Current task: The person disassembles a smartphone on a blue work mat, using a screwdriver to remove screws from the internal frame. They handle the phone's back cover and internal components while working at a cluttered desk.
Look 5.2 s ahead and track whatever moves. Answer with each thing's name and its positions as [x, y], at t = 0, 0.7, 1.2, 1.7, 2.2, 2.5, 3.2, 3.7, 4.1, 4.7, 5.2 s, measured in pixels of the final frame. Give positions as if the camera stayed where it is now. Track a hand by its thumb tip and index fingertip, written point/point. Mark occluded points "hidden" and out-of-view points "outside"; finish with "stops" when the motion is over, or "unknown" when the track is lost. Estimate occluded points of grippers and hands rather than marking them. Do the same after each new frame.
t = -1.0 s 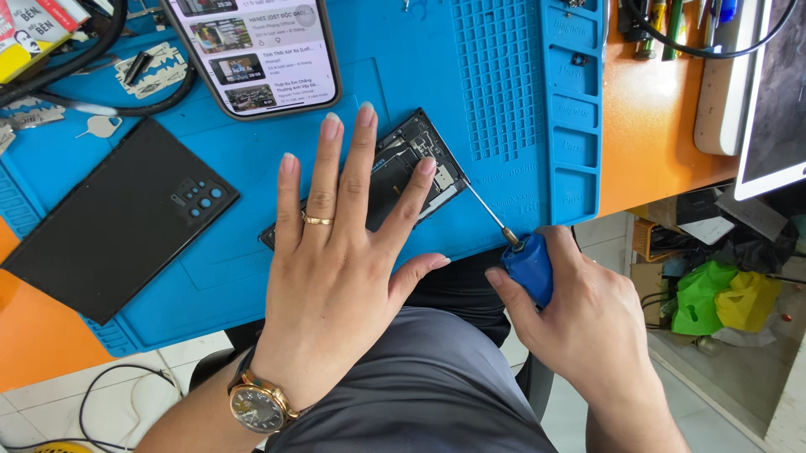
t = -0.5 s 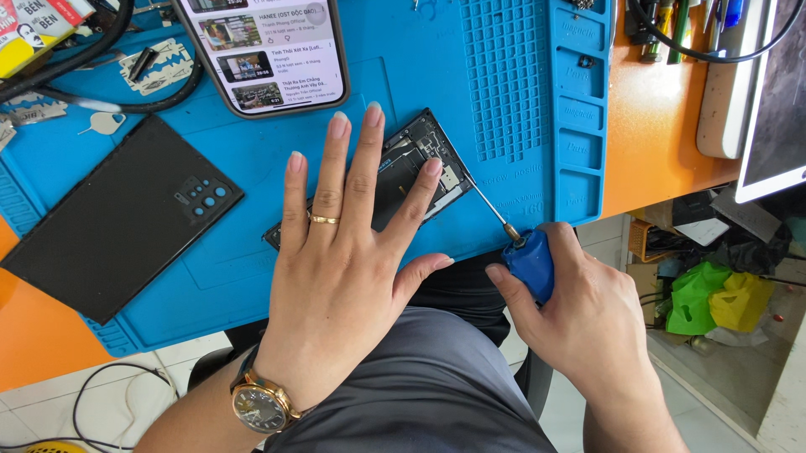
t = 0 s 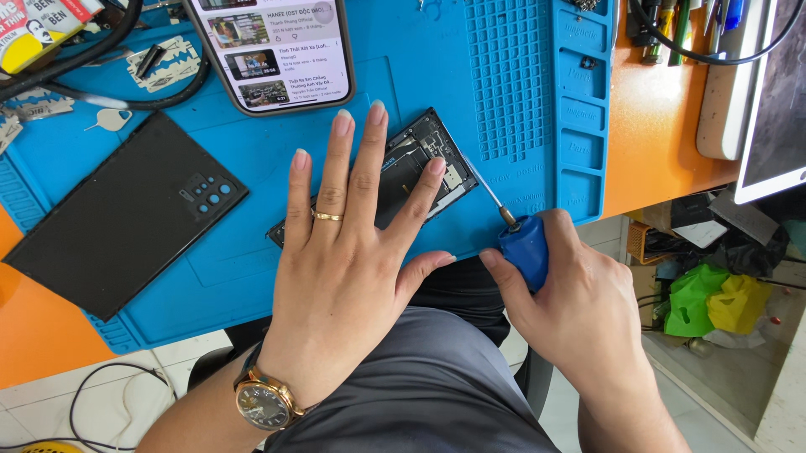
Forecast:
opened black smartphone with exposed internals: [385, 189] [384, 189] [384, 188] [383, 188] [380, 191] [380, 189] [369, 201] [369, 201] [369, 201] [378, 180] [348, 200]
blue electric screwdriver tool: [525, 249] [520, 245] [517, 242] [523, 253] [531, 254] [526, 247] [429, 396] outside [503, 332] [518, 322] [548, 312]
left hand: [459, 256]/[449, 153] [455, 254]/[448, 153] [457, 255]/[453, 154] [456, 255]/[451, 155] [455, 256]/[445, 153] [455, 257]/[444, 153] [383, 433]/[419, 407] [148, 274]/[165, 368] [402, 399]/[410, 388] [421, 215]/[359, 150] [375, 198]/[341, 177]
right hand: [489, 256]/[540, 245] [482, 252]/[532, 236] [480, 252]/[533, 244] [489, 260]/[542, 251] [494, 264]/[544, 247] [486, 256]/[537, 236] [416, 450]/[405, 361] outside/[345, 435] [478, 366]/[487, 307] [493, 355]/[498, 304] [536, 358]/[515, 293]

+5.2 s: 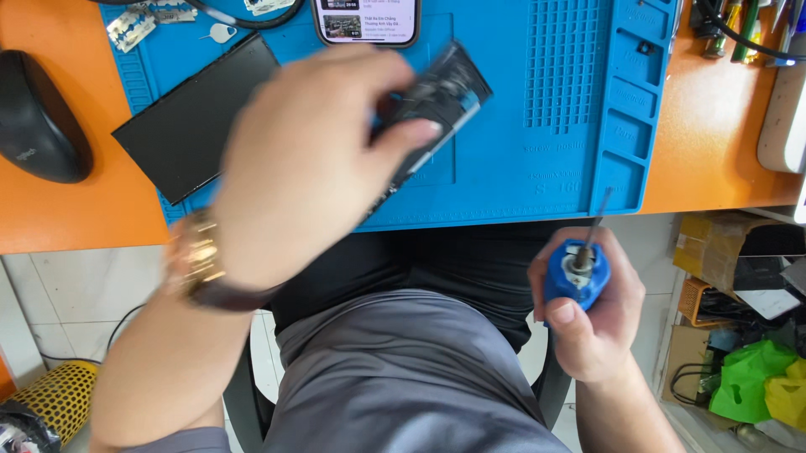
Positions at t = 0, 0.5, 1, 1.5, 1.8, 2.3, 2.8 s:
opened black smartphone with exposed internals: [405, 136] [222, 125] [1, 112] [290, 114] [354, 165] [343, 183] [346, 182]
blue electric screwdriver tool: [577, 273] [345, 298] [309, 287] [435, 268] [492, 236] [488, 226] [485, 214]
right hand: [556, 304]/[546, 260] [335, 294]/[357, 268] [288, 296]/[303, 269] [382, 288]/[411, 253] [447, 254]/[480, 220] [443, 229]/[488, 200] [441, 214]/[486, 195]

